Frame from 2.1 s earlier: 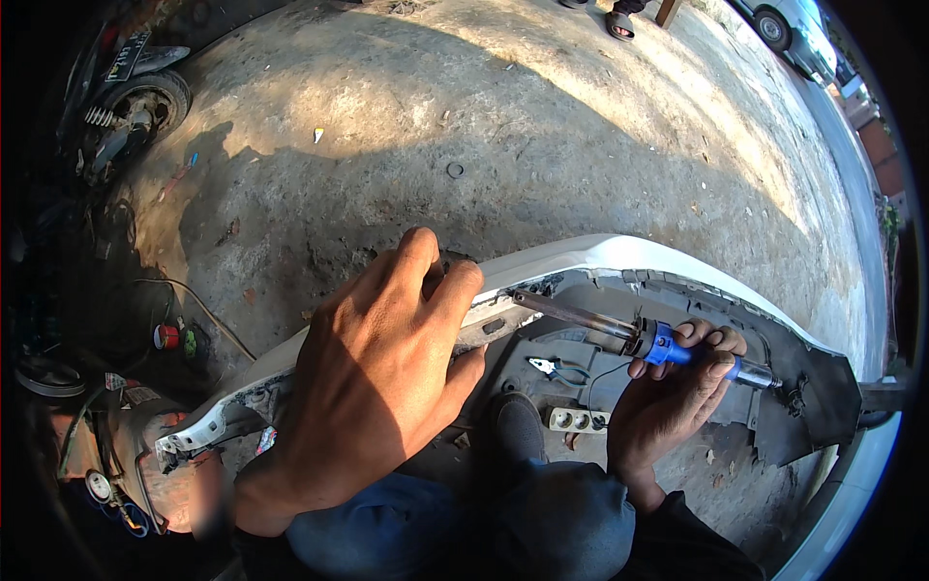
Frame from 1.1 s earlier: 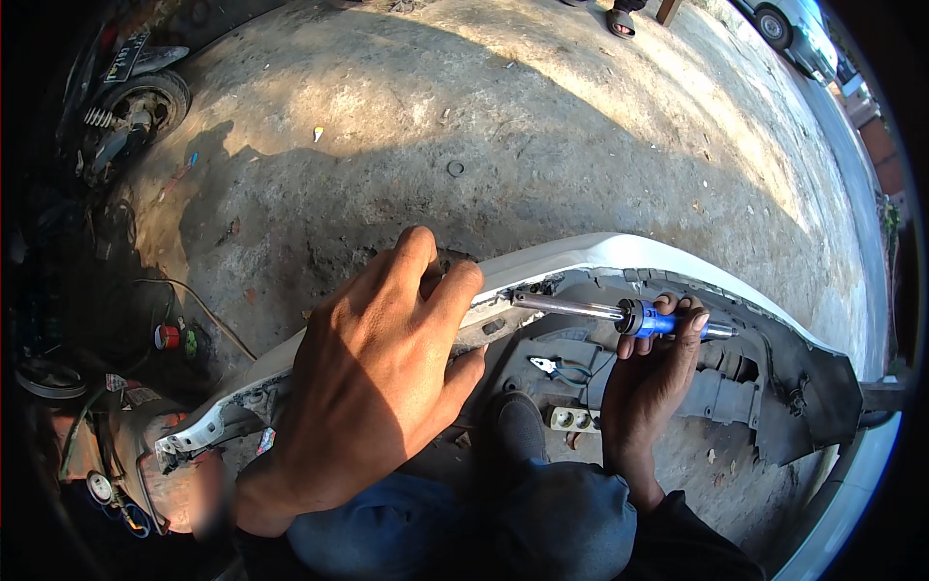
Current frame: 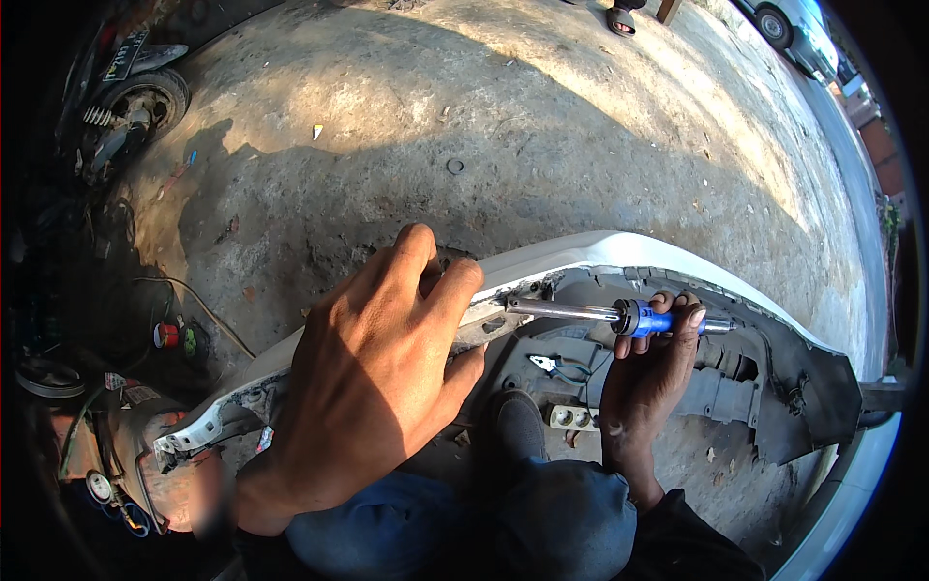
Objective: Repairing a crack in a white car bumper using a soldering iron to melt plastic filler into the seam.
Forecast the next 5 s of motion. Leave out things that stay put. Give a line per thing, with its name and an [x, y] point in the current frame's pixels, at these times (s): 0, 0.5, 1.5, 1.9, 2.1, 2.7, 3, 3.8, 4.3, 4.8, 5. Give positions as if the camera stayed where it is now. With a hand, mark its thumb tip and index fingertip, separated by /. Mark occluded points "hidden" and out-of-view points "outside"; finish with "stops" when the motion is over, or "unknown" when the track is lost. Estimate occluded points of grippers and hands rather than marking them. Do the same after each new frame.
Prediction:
right hand: [707, 319]/[677, 295] [711, 317]/[682, 294] [714, 323]/[684, 299] [713, 323]/[685, 299] [713, 324]/[686, 300] [712, 326]/[688, 303] [710, 327]/[687, 304] [713, 326]/[690, 306] [717, 328]/[692, 309] stops

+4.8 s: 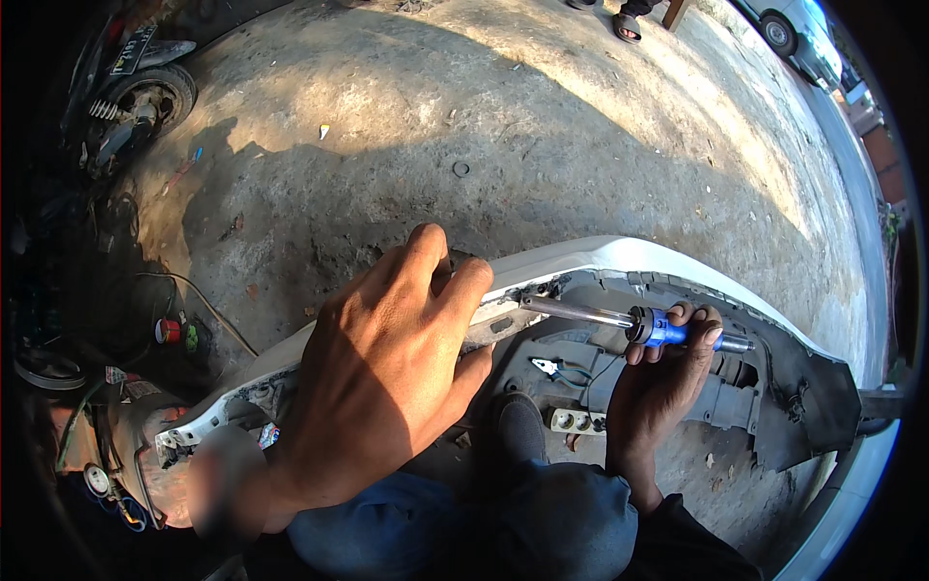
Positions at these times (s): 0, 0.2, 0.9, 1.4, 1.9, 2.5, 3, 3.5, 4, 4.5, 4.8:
blue-handled soldering iron: [646, 327] [652, 326] [643, 326] [698, 334] [680, 453] [621, 487] [630, 478] stops
combination pliers: [559, 369] [559, 369] [559, 369] [559, 369] [559, 369] [559, 369] [559, 369] [559, 369] [576, 378] [792, 417] [673, 514]
left hand: [475, 355]/[482, 284] [473, 354]/[482, 283] [472, 349]/[481, 279] [480, 350]/[495, 279] [448, 375]/[482, 301] [406, 327]/[456, 277] [486, 539]/[522, 470] outside [511, 502]/[524, 496] [513, 433]/[555, 419] [462, 453]/[487, 382]
right hand: [721, 333]/[697, 314] [723, 333]/[701, 314] [718, 333]/[694, 314] [753, 347]/[734, 323] [712, 447]/[703, 448] [637, 473]/[635, 480] [614, 436]/[629, 423] [566, 394]/[578, 359] [586, 401]/[598, 389] [732, 401]/[747, 335] [641, 448]/[622, 331]

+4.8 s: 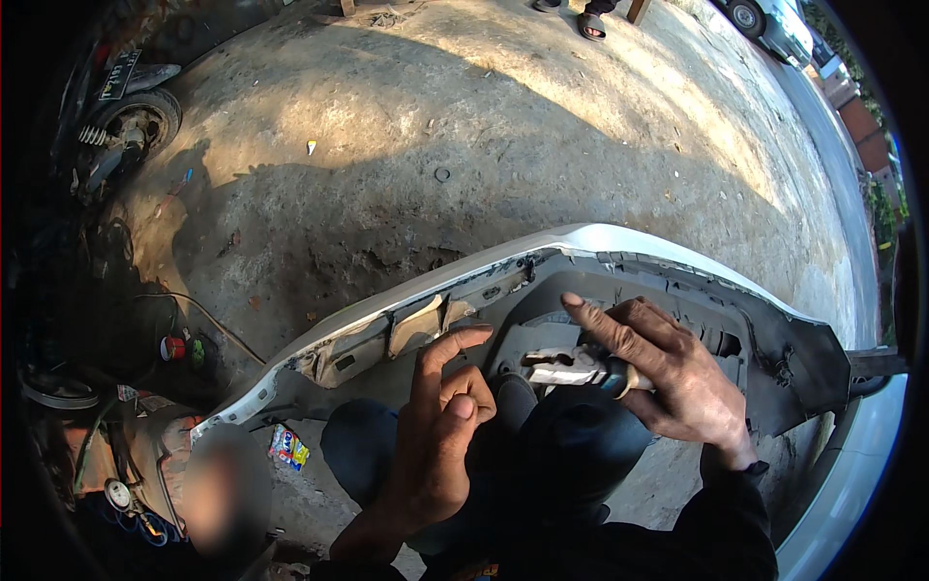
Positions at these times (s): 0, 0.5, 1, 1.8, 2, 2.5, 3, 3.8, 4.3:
combination pliers: [607, 373] [514, 421] [440, 462] [451, 413] [445, 422] [413, 436] [412, 454] [398, 450] [452, 418]
short thin piece of wire: hidden hidden hidden hidden hidden hidden hidden [410, 400] [420, 379]
left hand: [465, 389]/[479, 344] [335, 439]/[340, 414] [316, 479]/[306, 450] [347, 425]/[341, 386] [346, 421]/[323, 376] [368, 411]/[336, 377] [370, 423]/[347, 402] [397, 410]/[348, 384] [419, 395]/[376, 373]
right hand: [616, 392]/[581, 291] [493, 459]/[474, 357] [437, 493]/[403, 402] [481, 457]/[434, 369] [482, 452]/[437, 365] [475, 449]/[428, 367] [465, 463]/[425, 404] [479, 466]/[439, 458] [468, 451]/[448, 416]

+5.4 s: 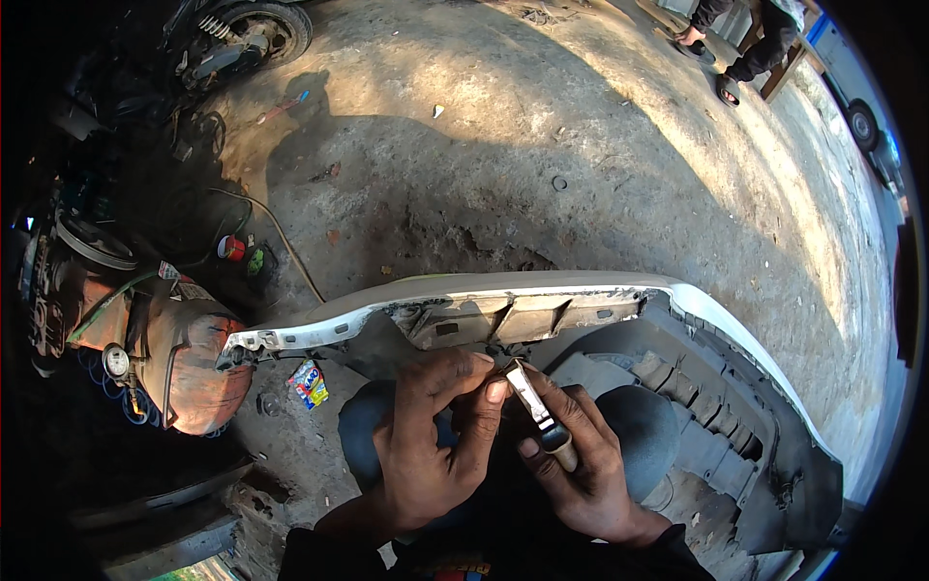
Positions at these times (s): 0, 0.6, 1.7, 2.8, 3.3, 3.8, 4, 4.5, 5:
combination pliers: [547, 426] [551, 428] [549, 426] [551, 432] [531, 418] [527, 416] [518, 417] [526, 418] [535, 421]
left hand: [496, 388]/[469, 357] [501, 390]/[502, 380] [497, 378]/[497, 359] [500, 387]/[499, 370] [499, 388]/[494, 370] [501, 406]/[490, 380] [484, 400]/[479, 381] [485, 389]/[483, 385] [486, 379]/[487, 402]
right hand: [521, 450]/[532, 370] [524, 447]/[535, 373] [527, 448]/[535, 373] [528, 448]/[539, 372] [532, 439]/[532, 355] [534, 435]/[534, 355] [532, 440]/[528, 356] [538, 442]/[534, 360] [507, 459]/[515, 365]

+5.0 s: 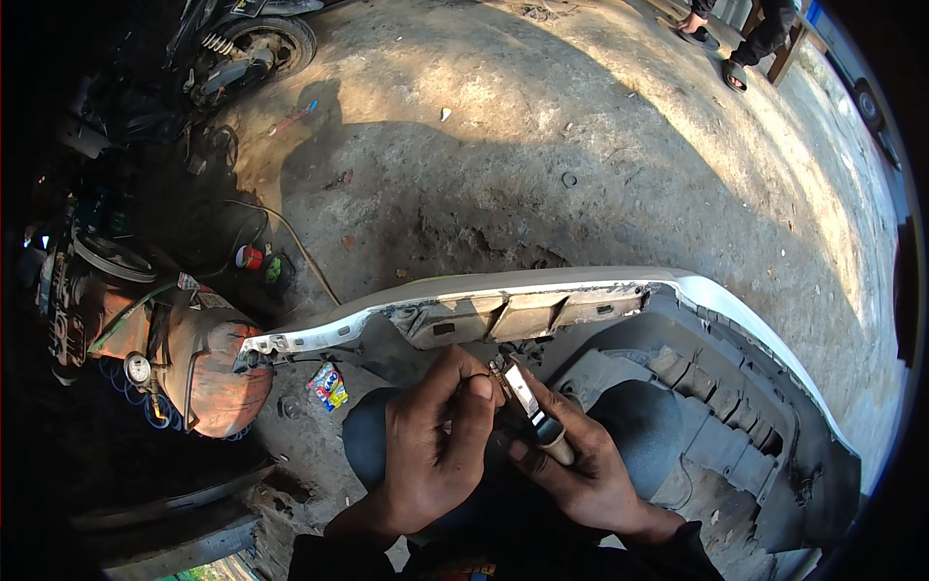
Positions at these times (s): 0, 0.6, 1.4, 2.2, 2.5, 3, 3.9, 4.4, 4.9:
combination pliers: [539, 418] [546, 416] [542, 430] [528, 438] [524, 417] [533, 413] [598, 391] [620, 366] [620, 366]
short thin piece of wire: [493, 369] hidden hidden hidden hidden hidden hidden [601, 389] [596, 381]
left hand: [485, 376]/[488, 399] [503, 389]/[499, 404] [528, 409]/[518, 393] [522, 415]/[515, 413] [517, 407]/[509, 391] [475, 392]/[438, 369] [592, 452]/[561, 440] [579, 386]/[585, 390] [596, 382]/[595, 373]
right hand: [511, 456]/[517, 363] [514, 457]/[514, 378] [513, 461]/[526, 404] [499, 453]/[523, 424] [517, 443]/[526, 393] [527, 440]/[537, 369] [591, 403]/[607, 388] [605, 397]/[612, 373] [601, 389]/[612, 373]

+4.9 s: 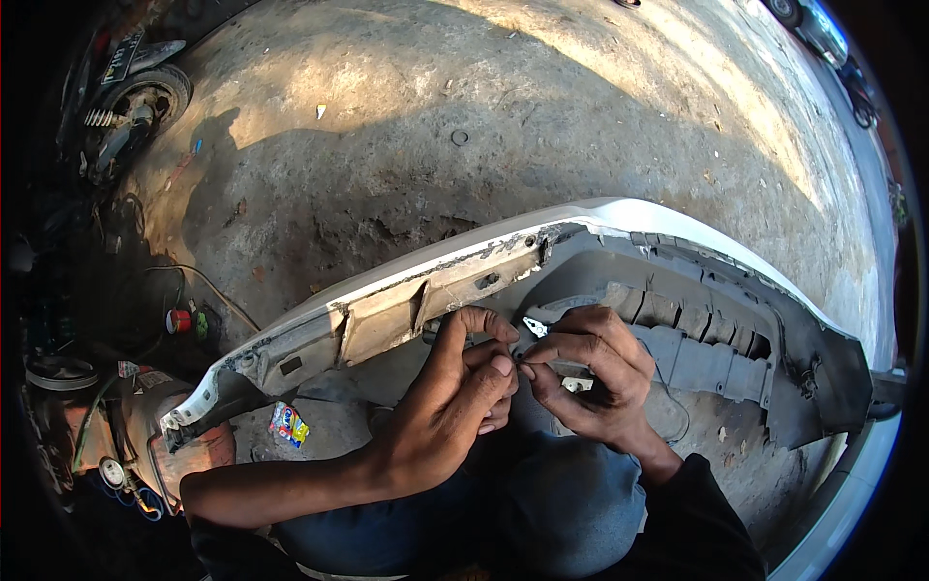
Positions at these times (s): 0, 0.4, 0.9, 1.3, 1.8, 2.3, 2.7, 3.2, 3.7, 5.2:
short thin piece of wire: [518, 362] [533, 380] [484, 351] [460, 263] [451, 260] [449, 261] [456, 264] [445, 263] [447, 272] hidden
left hand: [516, 366]/[515, 353] [519, 414]/[517, 358] [408, 379]/[377, 324] [368, 282]/[412, 252] [429, 294]/[427, 247] [447, 285]/[427, 260] [435, 280]/[420, 258] [433, 282]/[418, 261] [442, 289]/[426, 263] [425, 278]/[434, 253]
right hand: [532, 365]/[536, 348] [531, 372]/[539, 353] [506, 362]/[512, 333] [488, 280]/[490, 252] [478, 276]/[482, 243] [472, 279]/[480, 244] [503, 302]/[484, 262] [501, 304]/[473, 262] [494, 303]/[471, 269] [646, 345]/[642, 331]

